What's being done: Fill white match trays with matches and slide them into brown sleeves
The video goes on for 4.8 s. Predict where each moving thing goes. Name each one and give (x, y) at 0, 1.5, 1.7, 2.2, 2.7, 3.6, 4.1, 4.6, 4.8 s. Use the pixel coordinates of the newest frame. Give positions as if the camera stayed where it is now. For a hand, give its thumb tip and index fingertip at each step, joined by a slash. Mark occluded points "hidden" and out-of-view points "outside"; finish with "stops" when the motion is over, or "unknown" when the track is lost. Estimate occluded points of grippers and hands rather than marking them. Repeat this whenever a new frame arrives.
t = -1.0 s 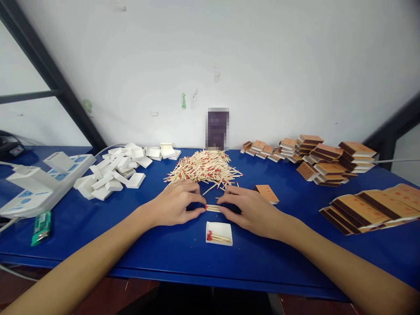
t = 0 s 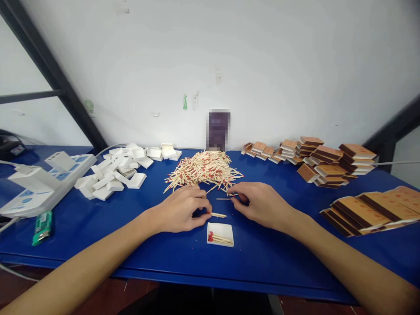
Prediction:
left hand: (208, 215)/(209, 215) (210, 205)/(216, 207) (210, 210)/(226, 206) (214, 214)/(223, 210) (202, 199)/(216, 208) (200, 194)/(189, 204) (203, 198)/(197, 206) (204, 198)/(205, 201) (205, 202)/(205, 204)
right hand: (234, 198)/(228, 196) (233, 194)/(235, 199) (236, 194)/(236, 197) (231, 197)/(226, 198) (232, 193)/(228, 196) (225, 203)/(217, 204) (243, 194)/(240, 196) (234, 191)/(232, 194) (232, 194)/(226, 196)

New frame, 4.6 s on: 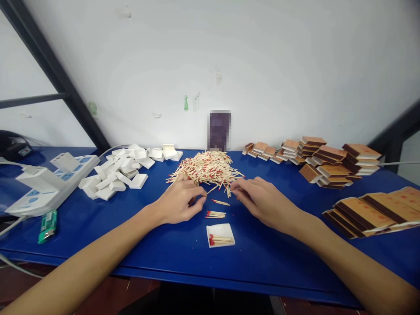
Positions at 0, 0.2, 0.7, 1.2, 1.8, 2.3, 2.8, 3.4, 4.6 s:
small bunch of red-tipped matches: (216, 214) (216, 214) (216, 214) (216, 214) (216, 214) (216, 214) (216, 214) (217, 212) (217, 205)
red-tipped match: hidden hidden hidden (240, 190) (233, 187) (219, 198) (217, 203) (217, 205) hidden
left hand: (204, 198)/(205, 201) (205, 202)/(205, 204) (207, 198)/(211, 199) (210, 206)/(217, 202) (210, 207)/(215, 205) (206, 199)/(213, 194) (209, 212)/(213, 203) (211, 217)/(212, 205) (210, 207)/(209, 206)
right hand: (235, 192)/(232, 194) (232, 194)/(227, 197) (233, 187)/(232, 192) (232, 190)/(237, 195) (241, 190)/(244, 195) (226, 201)/(227, 204) (225, 205)/(222, 209) (220, 217)/(222, 210) (219, 207)/(213, 209)

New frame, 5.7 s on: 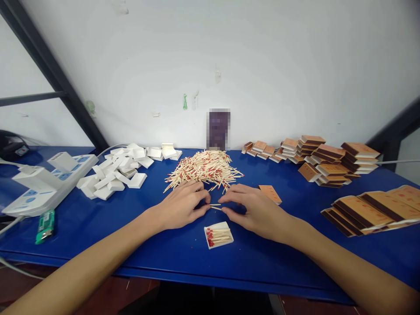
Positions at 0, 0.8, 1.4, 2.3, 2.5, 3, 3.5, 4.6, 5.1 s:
red-tipped match: (216, 208) (216, 208) (216, 208) (213, 208) (212, 208) (216, 219) hidden hidden hidden
left hand: (209, 206)/(207, 205) (215, 255)/(207, 223) (208, 245)/(205, 225) (208, 206)/(208, 208) (205, 207)/(205, 208) (206, 220)/(205, 222) (209, 218)/(208, 218) (207, 207)/(217, 204) (208, 208)/(218, 201)
right hand: (224, 208)/(218, 206) (226, 232)/(227, 234) (226, 231)/(225, 234) (224, 225)/(221, 220) (225, 219)/(222, 220) (231, 198)/(234, 206) (240, 187)/(239, 190) (232, 202)/(226, 205) (232, 200)/(226, 204)

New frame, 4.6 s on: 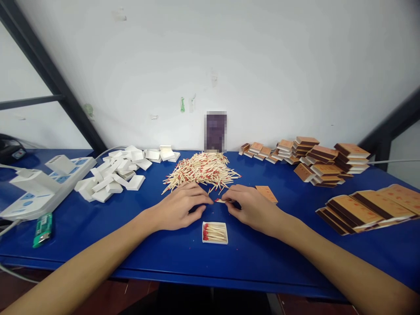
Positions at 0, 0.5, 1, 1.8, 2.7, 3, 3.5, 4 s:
small bunch of red-tipped matches: (222, 201) (222, 200) (214, 198) (212, 204) (217, 207) stops
left hand: (205, 208)/(215, 206) (206, 209)/(215, 203) (202, 202)/(210, 205) (204, 202)/(192, 210) (207, 210)/(213, 204) (207, 210)/(213, 204) (212, 215)/(222, 202) (213, 214)/(219, 204)
right hand: (230, 203)/(223, 206) (229, 201)/(224, 205) (222, 202)/(215, 204) (219, 206)/(213, 211) (232, 192)/(229, 191) (232, 187)/(232, 193) (224, 193)/(226, 198) (230, 190)/(231, 195)

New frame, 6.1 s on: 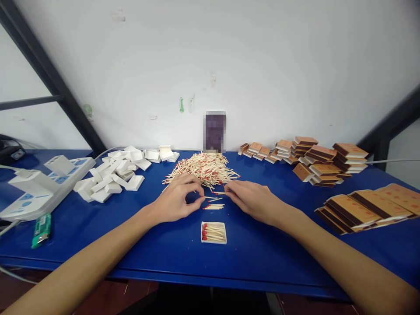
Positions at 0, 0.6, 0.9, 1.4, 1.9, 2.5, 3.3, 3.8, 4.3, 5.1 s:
small bunch of red-tipped matches: (214, 207) (214, 207) (214, 207) (215, 205) (215, 206) (214, 206) (213, 205) (212, 204) (212, 203) (213, 230)
left hand: (204, 198)/(204, 199) (203, 189)/(202, 190) (205, 194)/(204, 194) (208, 200)/(208, 198) (200, 200)/(211, 201) (205, 211)/(209, 202) (209, 208)/(209, 206) (209, 207)/(209, 205) (206, 205)/(206, 204) (207, 210)/(217, 207)
right hand: (228, 193)/(229, 197) (227, 192)/(227, 197) (227, 195)/(227, 199) (229, 192)/(232, 195) (224, 196)/(224, 201) (221, 205)/(219, 202) (216, 206)/(213, 207) (215, 206)/(210, 208) (215, 204)/(210, 207) (223, 230)/(221, 238)

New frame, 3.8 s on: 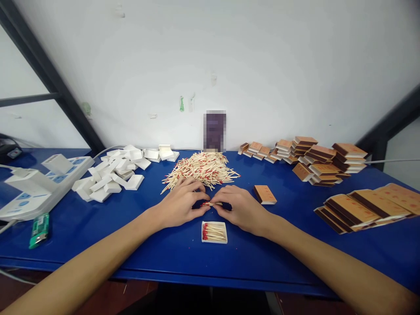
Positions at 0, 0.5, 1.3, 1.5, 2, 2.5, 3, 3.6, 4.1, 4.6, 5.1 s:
small bunch of red-tipped matches: (213, 203) (212, 202) (213, 229) (212, 228) (208, 231) (208, 231) hidden hidden hidden hidden hidden
pair of red-tipped matches: hidden hidden (213, 209) (212, 209) (212, 207) (210, 208) (210, 207) (207, 220) (208, 218) hidden hidden
left hand: (209, 207)/(209, 205) (207, 204)/(206, 203) (207, 210)/(217, 207) (208, 208)/(213, 207) (207, 205)/(210, 207) (198, 207)/(202, 210) (202, 206)/(201, 209) (205, 224)/(207, 221) (198, 215)/(192, 220) (204, 219)/(198, 220) (198, 195)/(196, 198)
right hand: (215, 205)/(210, 207) (215, 204)/(210, 206) (223, 229)/(222, 238) (221, 228)/(221, 238) (212, 232)/(214, 239) (224, 226)/(225, 232) (225, 203)/(223, 208) (221, 240)/(216, 226) (223, 236)/(217, 225) (222, 236)/(215, 224) (222, 236)/(212, 227)

